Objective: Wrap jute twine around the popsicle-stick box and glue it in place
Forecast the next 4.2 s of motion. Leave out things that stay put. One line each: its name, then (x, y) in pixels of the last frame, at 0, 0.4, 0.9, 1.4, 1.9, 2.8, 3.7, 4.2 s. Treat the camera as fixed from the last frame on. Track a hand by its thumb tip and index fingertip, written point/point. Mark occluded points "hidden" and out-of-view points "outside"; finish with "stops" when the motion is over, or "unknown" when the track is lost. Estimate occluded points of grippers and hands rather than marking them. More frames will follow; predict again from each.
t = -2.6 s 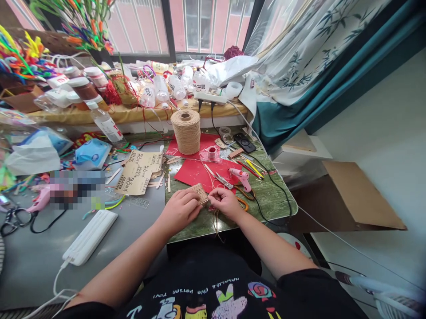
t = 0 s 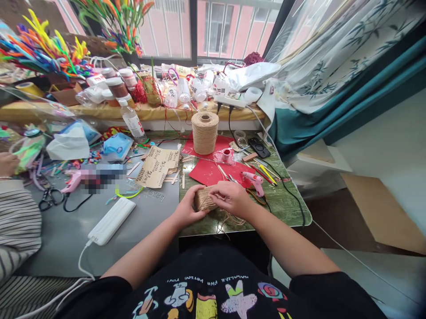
twine-wrapped popsicle-stick box: (205, 199) (207, 197) (206, 199) (216, 197) (216, 199) (208, 197) (216, 194) (219, 195)
jute twine strand: (211, 194) (218, 197) (221, 199) (224, 202) (224, 201) (212, 206) (223, 201) (228, 199)
left hand: (207, 211)/(204, 188) (205, 210)/(202, 188) (203, 211)/(200, 188) (222, 204)/(218, 182) (223, 206)/(219, 183) (210, 209)/(203, 187) (221, 205)/(220, 182) (225, 203)/(221, 182)
right hand: (212, 196)/(210, 197) (218, 198)/(217, 199) (220, 199)/(221, 201) (224, 203)/(224, 204) (223, 200)/(223, 202) (212, 207)/(212, 209) (221, 202)/(224, 202) (227, 198)/(228, 199)

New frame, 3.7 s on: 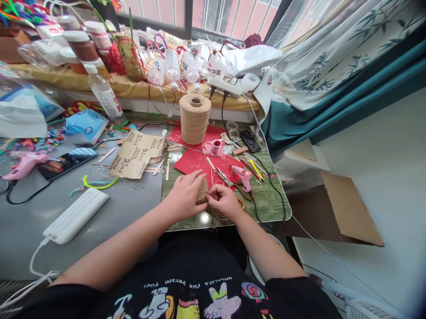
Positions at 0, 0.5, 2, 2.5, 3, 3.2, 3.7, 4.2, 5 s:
twine-wrapped popsicle-stick box: (202, 190) (204, 190) (197, 191) (192, 190) (198, 189) (199, 187) (201, 189) (196, 188) (206, 189)
jute twine strand: (208, 197) (214, 195) (207, 197) (199, 199) (206, 194) (211, 190) (212, 193) (199, 198) (211, 193)
left hand: (205, 202)/(206, 176) (210, 199)/(207, 176) (197, 202)/(189, 178) (192, 203)/(196, 178) (203, 199)/(204, 172) (206, 197)/(204, 173) (205, 197)/(204, 174) (197, 201)/(191, 179) (210, 198)/(211, 172)
right hand: (206, 198)/(209, 198) (213, 194)/(214, 195) (205, 198)/(206, 199) (200, 200)/(200, 203) (204, 195)/(206, 196) (211, 191)/(211, 192) (212, 192)/(211, 193) (199, 200)/(199, 203) (211, 194)/(212, 195)

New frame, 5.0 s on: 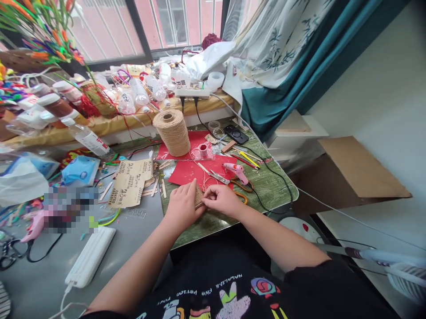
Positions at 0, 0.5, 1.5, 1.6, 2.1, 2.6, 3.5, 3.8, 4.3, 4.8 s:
twine-wrapped popsicle-stick box: (198, 197) (199, 198) (191, 200) (191, 200) (191, 200) (190, 200) (184, 204) (189, 203) (193, 200) (188, 202)
jute twine strand: (204, 199) (207, 198) (198, 202) (197, 202) (200, 200) (199, 200) (198, 202) (197, 202) (202, 198) (195, 203)
left hand: (205, 204)/(199, 179) (206, 202)/(199, 182) (197, 210)/(186, 188) (197, 209)/(186, 188) (198, 209)/(186, 187) (198, 210)/(187, 188) (185, 215)/(175, 199) (196, 211)/(189, 189) (199, 205)/(192, 185) (196, 212)/(183, 191)
right hand: (204, 200)/(206, 200) (206, 198)/(208, 199) (197, 202)/(199, 204) (197, 202)/(198, 204) (199, 201)/(201, 202) (198, 202)/(201, 203) (198, 204)/(199, 205) (197, 205)/(199, 205) (200, 200)/(204, 201) (196, 208)/(197, 209)

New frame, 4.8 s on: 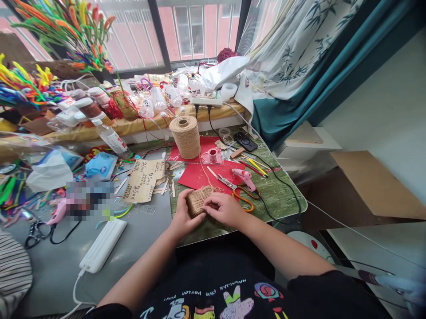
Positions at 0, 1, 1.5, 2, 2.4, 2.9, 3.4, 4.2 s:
twine-wrapped popsicle-stick box: (197, 202) (195, 204) (183, 215) (177, 205) (180, 209) (190, 206) stops
jute twine strand: (204, 204) (214, 199) (206, 204) (202, 206) (200, 211) (199, 211) (218, 176) (216, 181)
left hand: (204, 213)/(193, 192) (193, 214)/(187, 195) (180, 220)/(181, 198) (171, 215)/(168, 192) (175, 219)/(172, 200) (198, 215)/(194, 189) (197, 215)/(193, 191) (191, 213)/(191, 191)
right hand: (205, 208)/(205, 210) (218, 198)/(217, 198) (211, 205)/(210, 206) (205, 208)/(205, 211) (200, 213)/(201, 216) (199, 216)/(199, 215) (242, 135)/(236, 135) (189, 216)/(191, 192)

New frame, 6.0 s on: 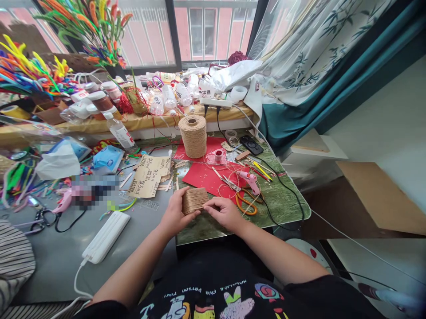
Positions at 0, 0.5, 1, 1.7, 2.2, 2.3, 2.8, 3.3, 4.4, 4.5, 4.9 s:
twine-wrapped popsicle-stick box: (195, 200) (195, 202) (196, 200) (205, 200) (200, 200) (199, 201) (206, 197) (209, 196) (201, 200) (201, 201) (207, 197)
jute twine strand: (204, 206) (208, 205) (211, 202) (213, 202) (217, 201) (216, 201) (217, 197) stops
left hand: (198, 210)/(188, 187) (195, 213)/(185, 196) (201, 207)/(192, 187) (211, 204)/(205, 186) (200, 211)/(191, 193) (198, 212)/(190, 194) (213, 203)/(205, 185) (216, 201)/(208, 187) (201, 214)/(192, 196) (202, 214)/(193, 196) (213, 202)/(207, 183)
right hand: (205, 208)/(203, 209) (208, 207)/(208, 208) (210, 204)/(212, 205) (211, 203)/(213, 204) (217, 202)/(218, 203) (216, 203)/(217, 203) (216, 199)/(217, 199) (218, 199)/(219, 200) (215, 201)/(216, 202) (215, 201)/(216, 202) (217, 198)/(218, 199)

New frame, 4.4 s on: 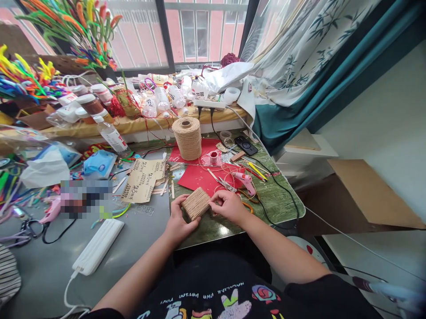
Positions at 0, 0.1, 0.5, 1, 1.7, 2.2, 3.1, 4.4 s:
twine-wrapped popsicle-stick box: (196, 204) (197, 204) (202, 201) (203, 201) (198, 201) (195, 201) (205, 195) (194, 203)
jute twine strand: (210, 203) (211, 203) (212, 201) (215, 198) (205, 211) (211, 197) (215, 196) (208, 199)
left hand: (197, 218)/(187, 200) (198, 218)/(188, 200) (208, 205)/(203, 186) (208, 206)/(203, 187) (201, 215)/(189, 197) (197, 213)/(189, 196) (211, 202)/(204, 182) (198, 210)/(192, 190)
right hand: (211, 204)/(212, 205) (211, 204)/(212, 205) (213, 202)/(214, 202) (214, 199)/(216, 200) (205, 211)/(205, 213) (210, 198)/(211, 200) (213, 196)/(216, 198) (207, 199)/(209, 201)

